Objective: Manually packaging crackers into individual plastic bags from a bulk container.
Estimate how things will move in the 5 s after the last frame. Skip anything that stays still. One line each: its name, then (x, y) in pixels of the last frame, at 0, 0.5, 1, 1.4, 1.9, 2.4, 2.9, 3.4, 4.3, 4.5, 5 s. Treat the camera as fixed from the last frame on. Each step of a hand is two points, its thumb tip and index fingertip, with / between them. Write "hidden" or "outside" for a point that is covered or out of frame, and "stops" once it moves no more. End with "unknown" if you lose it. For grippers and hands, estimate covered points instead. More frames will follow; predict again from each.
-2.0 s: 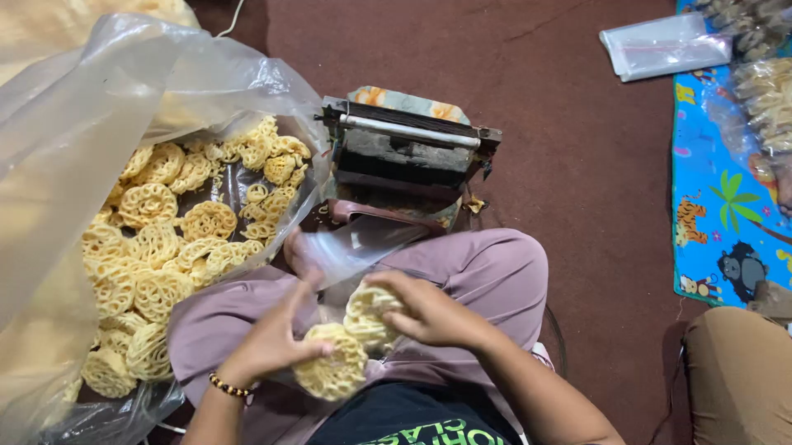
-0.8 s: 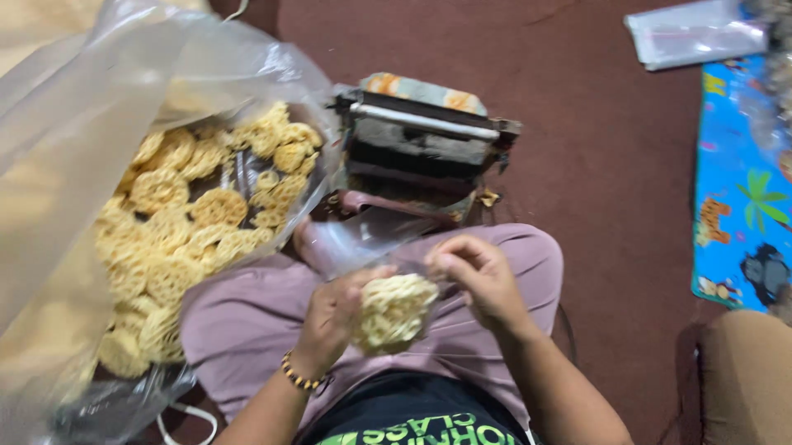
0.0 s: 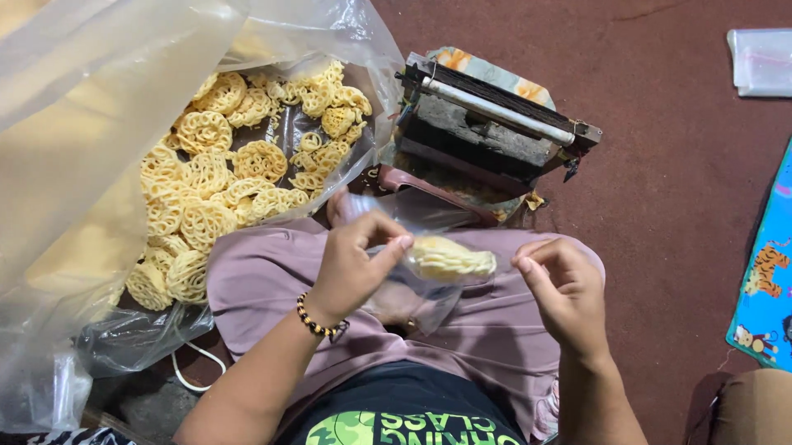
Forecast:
clear bag of crackers: (453, 261) (471, 214) (472, 174) (472, 174) (465, 232) (407, 278) (570, 108) hidden hidden hidden hidden
small clear plastic bag: hidden hidden hidden hidden hidden hidden (425, 282) (414, 278) (325, 310) (326, 306) (263, 318)
left hand: (406, 240)/(407, 238) (421, 205)/(425, 200) (449, 114)/(453, 119) (451, 111)/(454, 113) (468, 207)/(471, 208) (414, 261)/(399, 222) (410, 324)/(414, 278) (404, 297)/(395, 290) (328, 282)/(325, 262) (303, 299)/(302, 263) (242, 303)/(239, 275)
right hand: (521, 259)/(521, 267) (517, 233)/(512, 230) (539, 149)/(536, 152) (540, 147)/(537, 154) (475, 215)/(472, 209) (410, 293)/(422, 267) (594, 205)/(604, 166) (422, 301)/(420, 295) (358, 301)/(344, 233) (320, 285)/(319, 281) (222, 225)/(227, 222)

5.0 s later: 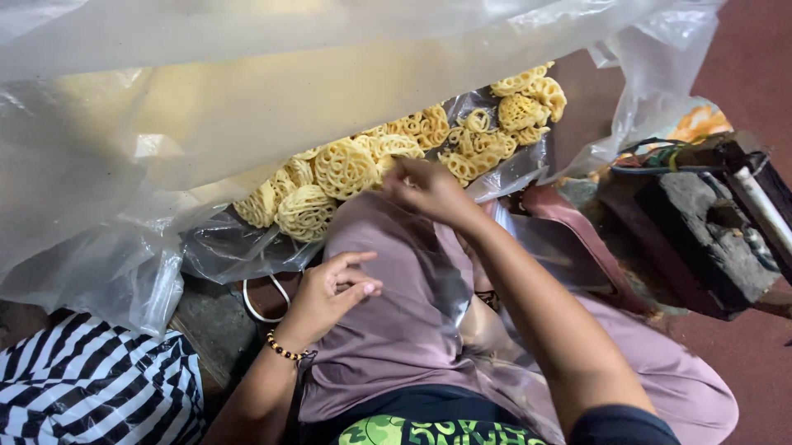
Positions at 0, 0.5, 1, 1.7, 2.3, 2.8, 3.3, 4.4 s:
small clear plastic bag: (390, 315) (373, 307) (366, 321) (507, 336) (592, 412) (608, 409) (605, 395) (452, 359)
stack of round crackers: hidden hidden (418, 177) (569, 300) (610, 376) (626, 381) (621, 372) (447, 365)
left hand: (374, 288)/(378, 254) (328, 253)/(345, 255) (340, 278)/(337, 225) (474, 292)/(501, 263) (569, 363)/(605, 344) (569, 358)/(603, 333) (593, 368)/(620, 338) (443, 369)/(459, 328)
right hand: (382, 191)/(383, 186) (401, 135)/(407, 127) (427, 188)/(430, 174) (578, 340)/(583, 293) (632, 429)/(636, 388) (659, 439)/(679, 435) (603, 423)/(646, 403) (496, 212)/(494, 218)

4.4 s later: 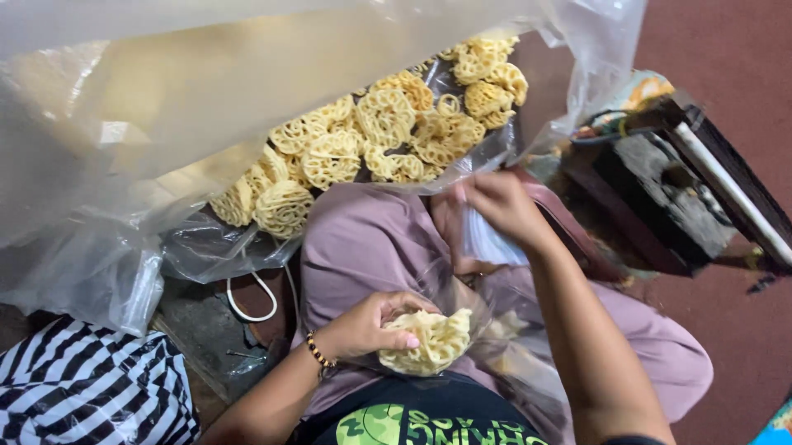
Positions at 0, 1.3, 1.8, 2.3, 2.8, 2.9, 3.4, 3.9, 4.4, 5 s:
small clear plastic bag: (429, 336) (457, 352) (486, 373) (489, 387) (455, 349) (457, 343) (412, 284) (449, 344) (480, 367) (497, 375)
stack of round crackers: (424, 342) (452, 357) (481, 377) (469, 392) (451, 358) (452, 352) (410, 301) (445, 359) (473, 384) (490, 394)
broken lattice cracker: hidden (548, 295) (598, 322) (511, 379) hidden hidden hidden hidden hidden hidden
small lattice cracker: hidden (591, 346) (642, 371) (580, 406) (514, 134) (488, 83) hidden hidden hidden hidden
small lattice cracker: (398, 166) (398, 166) (398, 166) (398, 166) (398, 166) (398, 166) (424, 143) (458, 294) (512, 339) (534, 352)
left hand: (420, 346)/(435, 307) (453, 343)/(472, 296) (479, 338)/(493, 319) (483, 408)/(501, 315) (452, 385)/(462, 335) (438, 387)/(452, 339) (402, 309)/(412, 260) (453, 323)/(464, 298) (485, 349)/(495, 308) (494, 391)/(507, 309)
right hand: (463, 194)/(462, 201) (599, 299)/(587, 294) (623, 356)/(634, 331) (558, 419)/(541, 362) (512, 160)/(514, 140) (508, 121)/(527, 99) (435, 156)/(442, 133) (471, 298)/(461, 266) (523, 342)/(502, 309) (545, 352)/(533, 315)

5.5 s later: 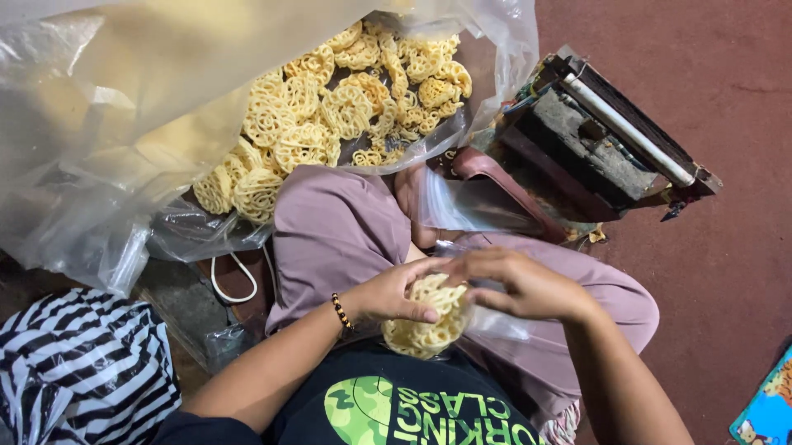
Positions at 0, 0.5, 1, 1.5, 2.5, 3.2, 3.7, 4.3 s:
small clear plastic bag: (427, 316) (437, 309) (445, 302) (497, 273) (549, 251) (597, 193) (562, 183) (584, 197)
stack of round crackers: (423, 325) (434, 317) (441, 311) (488, 281) (548, 253) (597, 194) (552, 193) (583, 198)
small lattice cracker: (436, 295) (451, 282) (458, 268) hidden hidden hidden hidden hidden
left hand: (433, 322)/(449, 262) (451, 320)/(468, 267) (456, 298)/(479, 247) (497, 275)/(510, 215) (536, 190)/(525, 194) (570, 156)/(568, 156) (552, 118)/(549, 123) (569, 163)/(580, 162)
right hand: (457, 301)/(447, 289) (476, 300)/(459, 290) (495, 309)/(476, 266) (555, 259)/(563, 219) (630, 253)/(625, 264) (655, 198)/(648, 197) (634, 179)/(629, 186) (634, 197)/(668, 180)

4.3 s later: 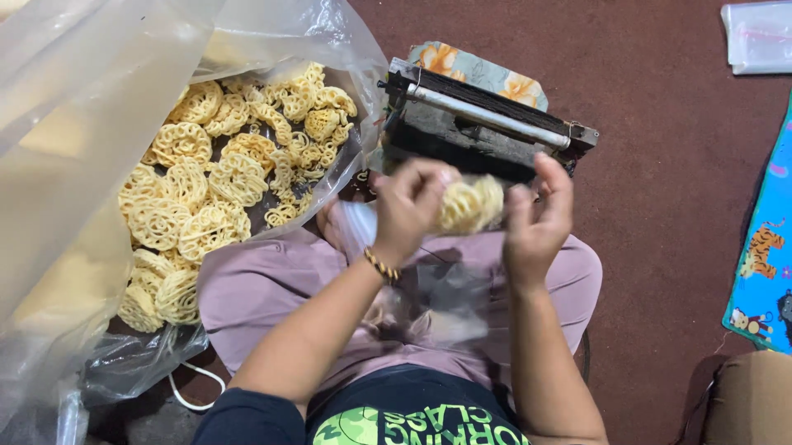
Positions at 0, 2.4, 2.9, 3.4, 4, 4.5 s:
small clear plastic bag: hidden hidden hidden (441, 317) (407, 295) (296, 321)
left hand: (442, 177)/(452, 173) (321, 283)/(313, 220) (455, 318)/(452, 228) (457, 330)/(460, 261) (393, 300)/(395, 302) (287, 312)/(284, 285)
right hand: (515, 187)/(538, 160) (680, 210)/(684, 175) unknown

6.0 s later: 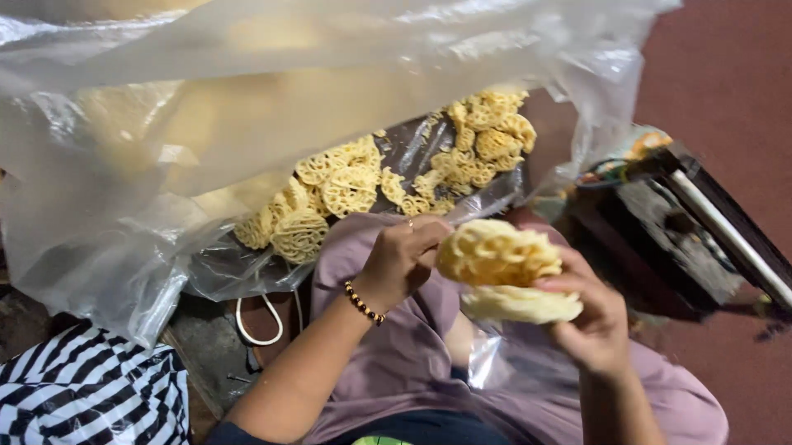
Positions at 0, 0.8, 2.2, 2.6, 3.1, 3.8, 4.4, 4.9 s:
small clear plastic bag: (439, 297) (581, 391) (531, 419) (568, 422) (641, 438) (662, 356) (664, 283) (681, 293)
stack of round crackers: (505, 269) (576, 384) (515, 426) (554, 422) (619, 435) (650, 348) (650, 282) (665, 293)
left hand: (442, 251)/(452, 238) (541, 350)/(583, 327) (520, 414)/(530, 372) (570, 423)/(580, 378) (607, 405)/(611, 402) (613, 321)/(632, 318) (664, 210)/(662, 214) (687, 225)/(682, 230)
right hand: (545, 310)/(538, 284) outside/(592, 410) (571, 430)/(565, 425) (622, 414)/(616, 398) outside (686, 400)/(691, 400) (740, 289)/(733, 294) (754, 306)/(751, 303)

